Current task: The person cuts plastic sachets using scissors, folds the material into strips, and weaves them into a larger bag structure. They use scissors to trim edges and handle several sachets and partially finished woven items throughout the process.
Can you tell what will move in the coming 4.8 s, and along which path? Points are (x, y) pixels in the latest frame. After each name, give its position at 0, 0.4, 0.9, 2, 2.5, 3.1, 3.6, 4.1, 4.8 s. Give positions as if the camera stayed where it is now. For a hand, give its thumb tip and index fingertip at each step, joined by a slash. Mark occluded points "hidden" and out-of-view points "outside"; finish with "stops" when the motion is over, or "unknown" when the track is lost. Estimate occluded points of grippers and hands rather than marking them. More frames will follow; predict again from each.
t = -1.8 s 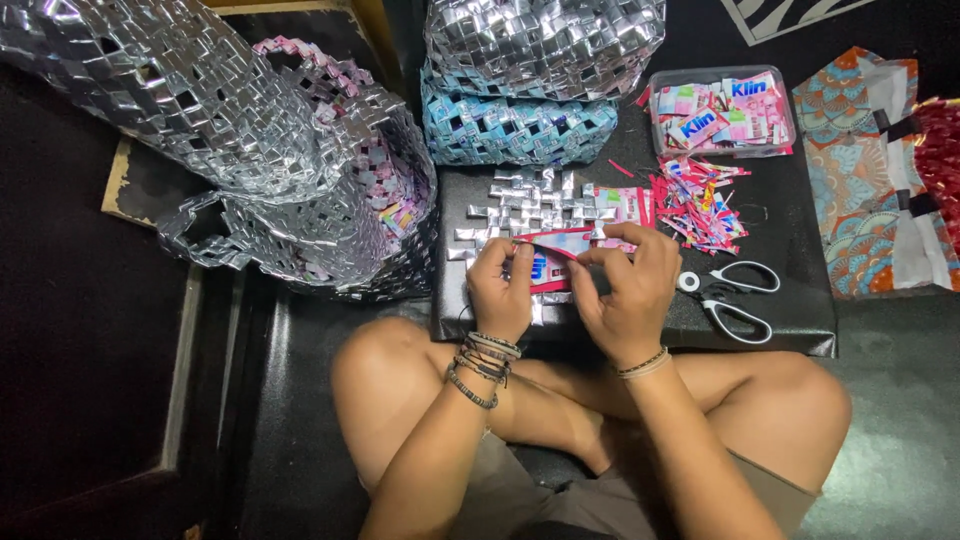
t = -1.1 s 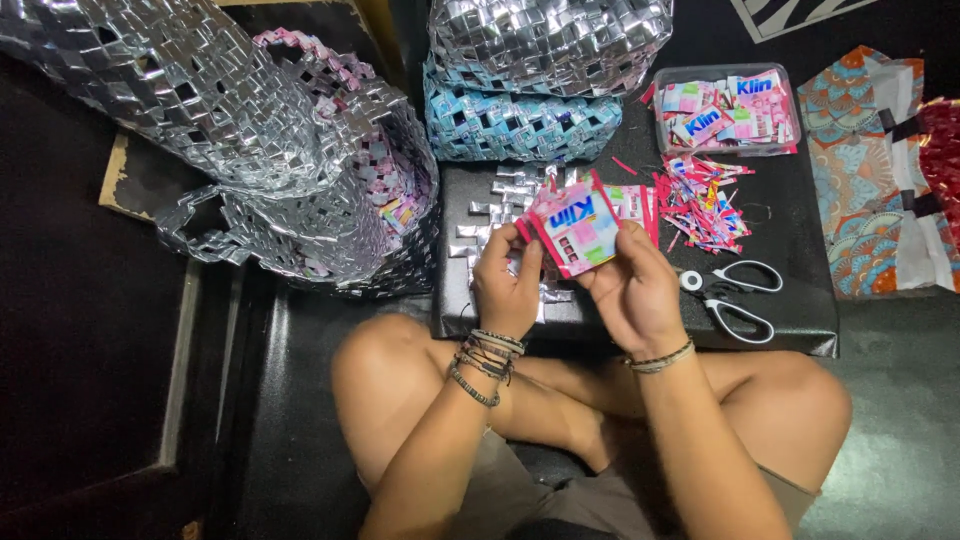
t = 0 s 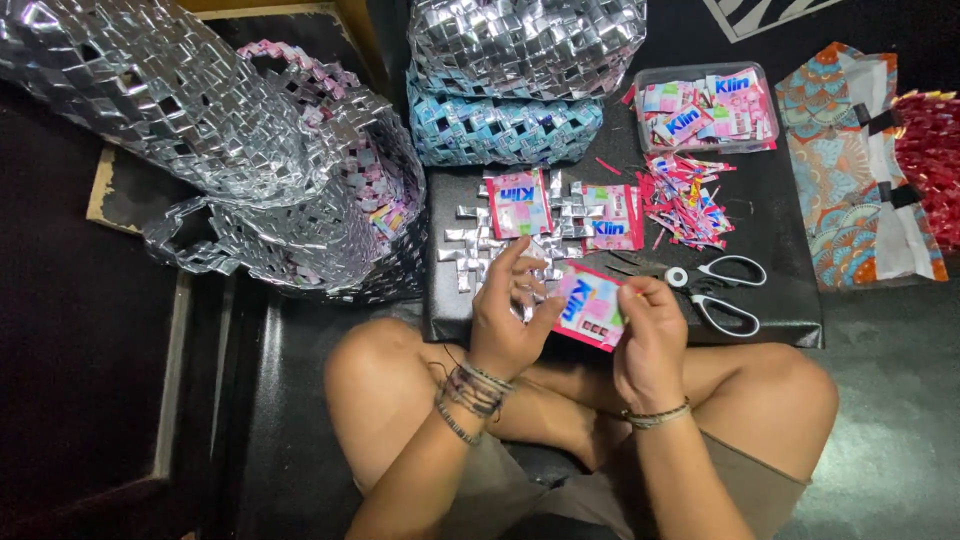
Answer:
pink Klin sachet: (593, 307) (544, 301) (545, 303) (560, 298) (556, 302) (537, 293) (541, 295) (532, 295) (512, 318)
black and white scissors: (682, 279) (682, 279) (682, 279) (682, 279) (682, 279) (682, 279) (696, 291) (689, 347) (618, 394)
left hand: (563, 299)/(526, 242) (536, 293)/(530, 312) (540, 300)/(539, 292) (545, 324)/(539, 319) (537, 317)/(526, 291) (523, 300)/(526, 285) (527, 302)/(528, 298) (516, 305)/(518, 285) (497, 327)/(506, 316)
right hand: (631, 288)/(635, 287) (619, 273)/(592, 272) (618, 300)/(585, 298) (543, 370)/(577, 299) (595, 318)/(563, 313) (716, 315)/(710, 283) (718, 335)/(718, 279) (659, 379)/(676, 328) (600, 436)/(591, 386)

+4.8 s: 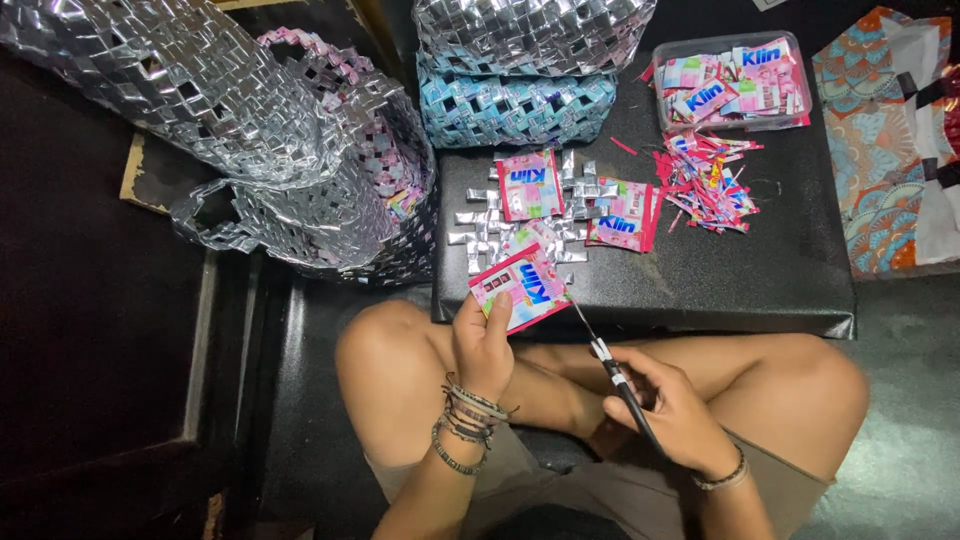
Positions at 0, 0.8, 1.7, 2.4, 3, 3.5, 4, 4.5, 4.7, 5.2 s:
pink Klin sachet: (519, 289) (527, 298) (526, 302) (533, 310) (539, 316) (539, 316) (546, 311) (546, 277) (537, 269) (558, 287)
black and white scissors: (603, 353) (596, 349) (598, 346) (598, 346) (599, 346) (598, 346) (605, 338) (644, 309) (661, 302) (646, 300)
left hand: (503, 298)/(513, 287) (510, 307)/(522, 297) (511, 310)/(523, 302) (514, 318)/(531, 314) (520, 324)/(537, 323) (520, 324)/(538, 324) (527, 319)/(546, 325) (532, 275)/(542, 301) (520, 273)/(536, 281) (542, 287)/(549, 288)
right hand: (607, 409)/(601, 361) (600, 402)/(593, 358) (603, 396)/(598, 354) (600, 397)/(595, 355) (601, 396)/(595, 353) (598, 396)/(594, 354) (604, 388)/(599, 346) (634, 357)/(645, 321) (654, 355)/(677, 312) (641, 356)/(652, 307)

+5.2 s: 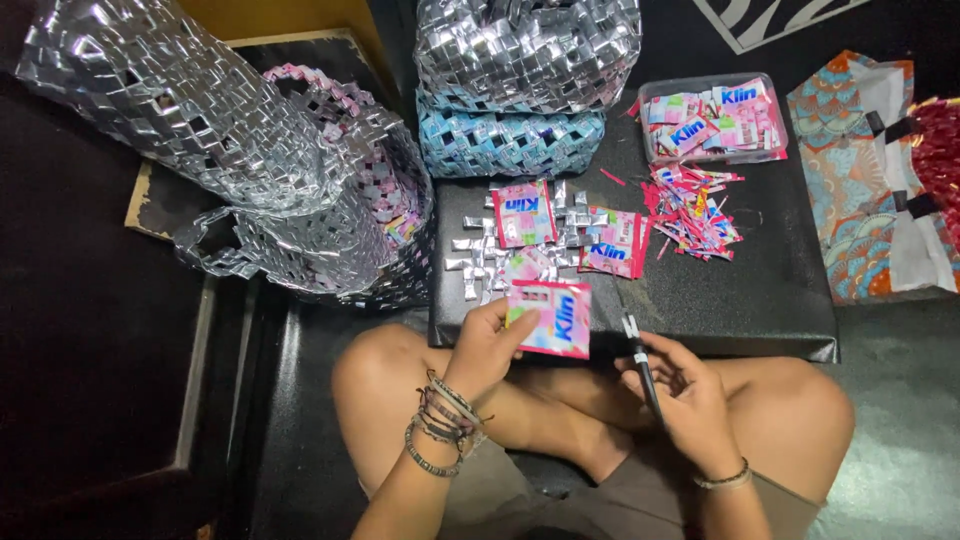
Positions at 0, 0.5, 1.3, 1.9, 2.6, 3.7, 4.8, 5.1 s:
pink Klin sachet: (547, 318) (592, 372) (562, 336) (567, 333) (526, 339) (513, 337) (521, 341) (526, 342)
black and white scissors: (631, 330) (670, 318) (672, 326) (656, 318) (602, 357) (586, 381) stops
left hand: (533, 318)/(539, 319) (576, 371)/(549, 376) (550, 360)/(536, 367) (556, 357)/(542, 343) (524, 347)/(525, 334) (513, 343)/(515, 328) (521, 347)/(522, 335) (528, 348)/(529, 339)
right hand: (629, 385)/(638, 336) (635, 366)/(650, 326) (626, 366)/(654, 333) (603, 354)/(632, 326) (597, 415)/(600, 359) (589, 435)/(588, 387) (592, 431)/(590, 390) (596, 429)/(593, 387)

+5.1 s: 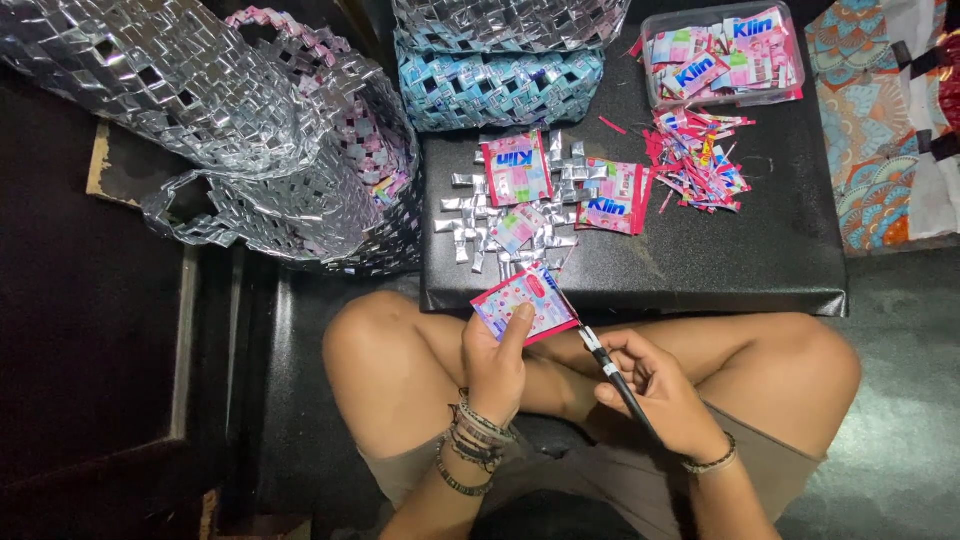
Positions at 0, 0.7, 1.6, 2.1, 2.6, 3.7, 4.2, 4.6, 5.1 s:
pink Klin sachet: (523, 307) (529, 310) (531, 311) (532, 312) (518, 304) (467, 206) (462, 206) (494, 226) (572, 260)
black and white scissors: (591, 342) (594, 340) (595, 337) (595, 338) (621, 312) (636, 258) stops
small pink and green sachet cutout: (516, 226) (516, 226) (516, 226) (516, 226) (516, 226) (516, 226) (511, 215) (581, 206) (593, 235)
left hand: (525, 313)/(526, 304) (530, 314)/(530, 305) (532, 316)/(534, 308) (532, 315)/(535, 309) (518, 310)/(521, 297) (461, 216)/(457, 197) (462, 214)/(456, 206) (487, 228)/(485, 248) (539, 260)/(549, 259)
right hand: (597, 395)/(595, 352) (596, 392)/(596, 348) (598, 388)/(595, 347) (595, 388)/(595, 348) (614, 365)/(632, 316) (575, 255)/(582, 214) (521, 230)/(530, 190) (597, 220)/(597, 209) (612, 244)/(619, 252)

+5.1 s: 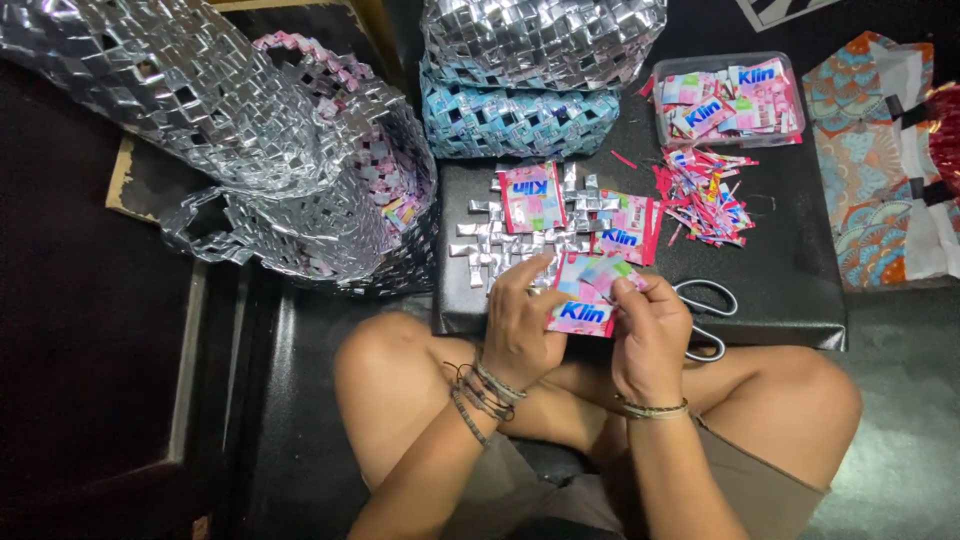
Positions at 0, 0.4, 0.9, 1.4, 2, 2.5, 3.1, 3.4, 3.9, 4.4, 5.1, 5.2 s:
pink Klin sachet: (586, 299) (580, 329) (568, 327) stops
small pink and green sachet cutout: (612, 278) (593, 300) (575, 311) stops
left hand: (556, 298)/(567, 298) (558, 307)/(568, 302) (533, 294)/(561, 311) (570, 316)/(570, 306) (565, 311)/(570, 302) stops
right hand: (623, 283)/(630, 291) (606, 310)/(611, 315) (583, 323)/(587, 322) (580, 317)/(586, 316) (573, 342)/(587, 283) (582, 348)/(590, 285) (582, 339)/(587, 288) (576, 343)/(585, 285) (578, 342)/(585, 295) (573, 341)/(580, 295) (566, 336)/(574, 291) (562, 335)/(571, 290)

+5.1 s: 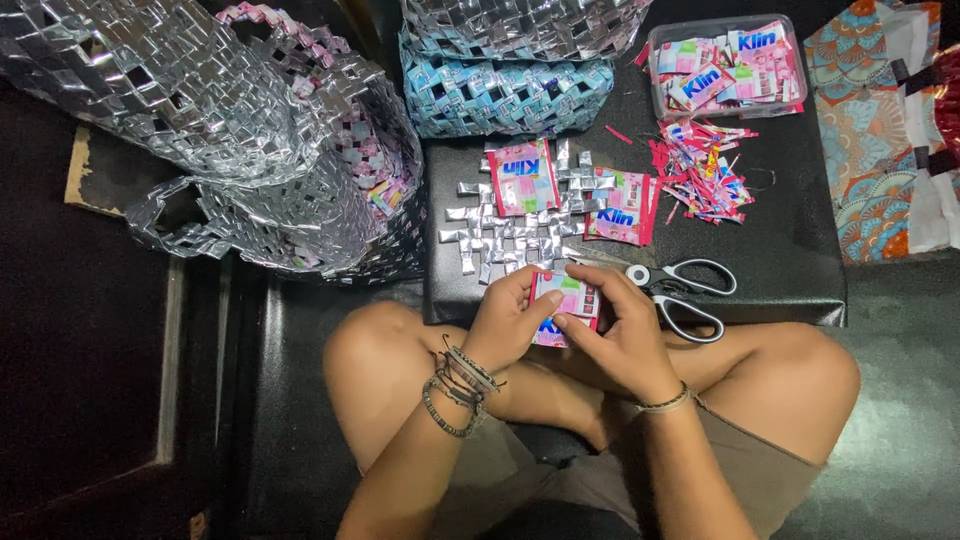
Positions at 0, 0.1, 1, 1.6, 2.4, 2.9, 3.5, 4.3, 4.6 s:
left hand: (555, 294)/(561, 291) (555, 295)/(560, 291) (536, 282)/(559, 291) (537, 281)/(559, 293) (547, 284)/(561, 291) (555, 291)/(567, 282) stops
right hand: (560, 320)/(568, 274) (556, 319)/(564, 272) (555, 310)/(566, 264) (554, 316)/(565, 262) (554, 316)/(568, 260) (591, 294)/(590, 273) (578, 326)/(593, 262) (584, 321)/(589, 272) (586, 324)/(585, 269)

